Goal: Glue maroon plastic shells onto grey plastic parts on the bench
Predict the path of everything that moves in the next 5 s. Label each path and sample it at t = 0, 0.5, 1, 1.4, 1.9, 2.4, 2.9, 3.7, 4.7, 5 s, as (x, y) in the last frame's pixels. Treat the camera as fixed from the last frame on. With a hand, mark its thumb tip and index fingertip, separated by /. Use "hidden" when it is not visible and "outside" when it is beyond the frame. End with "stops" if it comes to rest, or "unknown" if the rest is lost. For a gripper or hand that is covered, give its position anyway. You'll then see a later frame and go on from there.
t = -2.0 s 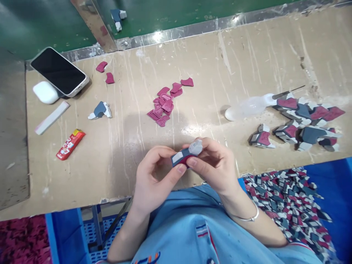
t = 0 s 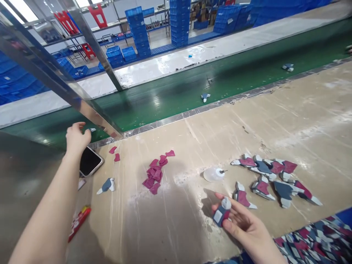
grey plastic part with maroon shell: (222, 212) (242, 210) (252, 194) (255, 193) (204, 255) (186, 259) (184, 247) (182, 240) (191, 243) (196, 244)
grey and white plastic part: (92, 130) (110, 162) (135, 211) (172, 207) stops
right hand: (221, 218)/(213, 198) (239, 207)/(224, 196) (255, 204)/(242, 189) (255, 203)/(251, 197) outside outside outside/(188, 234) (182, 257)/(177, 225) (184, 263)/(193, 250) outside/(193, 232)

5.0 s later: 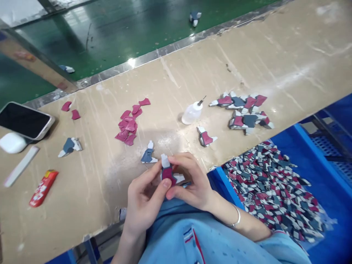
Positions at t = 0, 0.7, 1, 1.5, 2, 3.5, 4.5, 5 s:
pile of grey and maroon assembled parts: (242, 114) (242, 114) (242, 111) (265, 137) hidden hidden hidden hidden
grey and white plastic part: (148, 154) (148, 153) (146, 154) (141, 160) (137, 162) (151, 167) stops
clear glue bottle with needle tip: (192, 113) (192, 113) (192, 113) (192, 113) (192, 113) (183, 160) (183, 171) (190, 173)
left hand: (169, 175)/(168, 159) (144, 165)/(145, 151) (145, 165)/(147, 148) (143, 163)/(145, 157) (145, 168)/(144, 165) (158, 173)/(146, 151) stops
right hand: (161, 191)/(164, 162) (198, 131)/(208, 108) (193, 127)/(199, 106) (240, 130)/(239, 121) (243, 148)/(234, 146) (174, 168)/(173, 153) (168, 180)/(167, 154) (170, 186)/(171, 164)

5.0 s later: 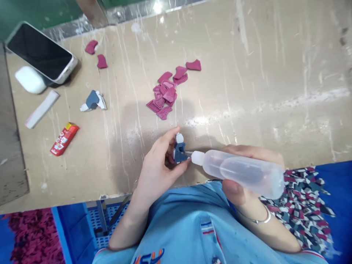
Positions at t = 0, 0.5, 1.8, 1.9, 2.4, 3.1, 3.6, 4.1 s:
grey and white plastic part: (179, 150) (179, 150) (178, 154) (177, 153) (174, 150) (177, 148) (175, 148) (172, 155)
clear glue bottle with needle tip: (241, 172) hidden (282, 112) (298, 97) (293, 98) stops
maroon plastic shell: (194, 65) (194, 65) (194, 65) (194, 65) (189, 64) (176, 151) (178, 150) (168, 158)
left hand: (183, 158)/(182, 128) (182, 158)/(179, 130) (181, 156)/(176, 133) (180, 157)/(175, 133) (180, 155)/(172, 131) (179, 159)/(176, 128) (179, 158)/(174, 129) (179, 161)/(167, 134)

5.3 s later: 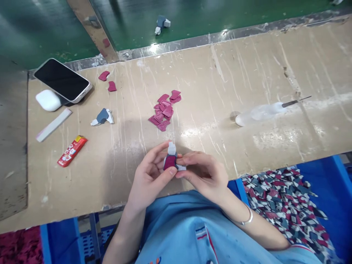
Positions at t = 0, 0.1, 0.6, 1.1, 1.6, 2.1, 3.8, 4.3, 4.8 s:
grey and white plastic part: (172, 159) (176, 158) (187, 165) (187, 163) (179, 163) (198, 155) (282, 139) (280, 141) (280, 141)
clear glue bottle with needle tip: (260, 114) (260, 114) (260, 114) (260, 114) (260, 114) (260, 114) (260, 114) (255, 115) (218, 156)
maroon plastic shell: (170, 161) (174, 161) (183, 175) (186, 172) (182, 166) (202, 157) (288, 140) (285, 142) (285, 142)
grey and white plastic part: (162, 23) (162, 23) (162, 23) (162, 23) (162, 23) (162, 23) hidden (187, 156) (170, 153)
left hand: (178, 166)/(174, 145) (176, 165)/(175, 146) (184, 174)/(182, 159) (189, 171)/(187, 166) (184, 161)/(174, 172) (159, 110)/(148, 123) unknown
right hand: (175, 174)/(178, 165) (179, 173)/(182, 161) (188, 176)/(183, 164) (194, 169)/(184, 164) (193, 164)/(169, 162) (212, 137)/(189, 155) (309, 143)/(287, 134) (264, 101)/(247, 115) (204, 162)/(203, 146)

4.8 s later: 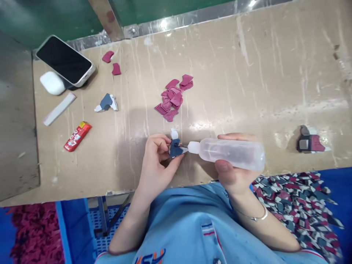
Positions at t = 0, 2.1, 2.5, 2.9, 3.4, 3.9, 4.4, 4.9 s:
clear glue bottle with needle tip: (230, 153) (243, 169) (239, 163) (233, 157) (274, 107) (282, 106) stops
grey and white plastic part: (175, 146) (176, 145) (176, 146) (176, 146) (172, 152) (174, 154) (175, 152) (175, 150)
maroon plastic shell: (186, 79) (186, 79) (186, 79) (186, 79) (186, 79) (180, 84) (195, 116) (178, 152)
left hand: (182, 154)/(165, 153) (181, 155)/(166, 152) (180, 155)/(167, 153) (180, 155)/(168, 153) (178, 156)/(170, 133) (179, 158)/(174, 135) (181, 157)/(173, 130) (180, 158)/(175, 128)
right hand: (214, 159)/(214, 141) (206, 175)/(221, 157) (205, 173)/(210, 148) (212, 161)/(219, 141) (284, 98)/(264, 105) (196, 96)/(174, 84) (189, 114)/(190, 111) (187, 161)/(175, 160)

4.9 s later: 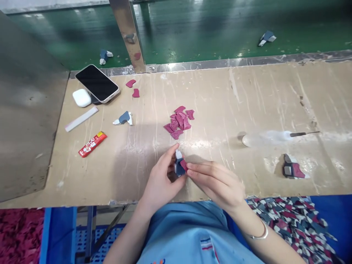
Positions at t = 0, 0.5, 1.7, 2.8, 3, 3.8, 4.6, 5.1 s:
grey and white plastic part: (180, 164) (180, 165) (183, 167) (197, 171) (199, 173) (195, 175) (203, 171) (243, 166)
maroon plastic shell: (184, 166) (183, 166) (181, 169) (195, 179) (196, 180) (199, 182) (202, 173) (249, 163)
left hand: (184, 172)/(181, 144) (183, 174)/(181, 144) (190, 175)/(183, 148) (193, 180)/(197, 158) (199, 179)/(196, 166) (202, 181)/(191, 177) (205, 166)/(194, 180) (181, 62)/(176, 60)
right hand: (191, 175)/(182, 173) (191, 178)/(177, 177) (189, 176)/(195, 178) (196, 178)/(193, 164) (200, 178)/(201, 171) (201, 183)/(194, 172) (207, 163)/(193, 164) (250, 164)/(223, 152)

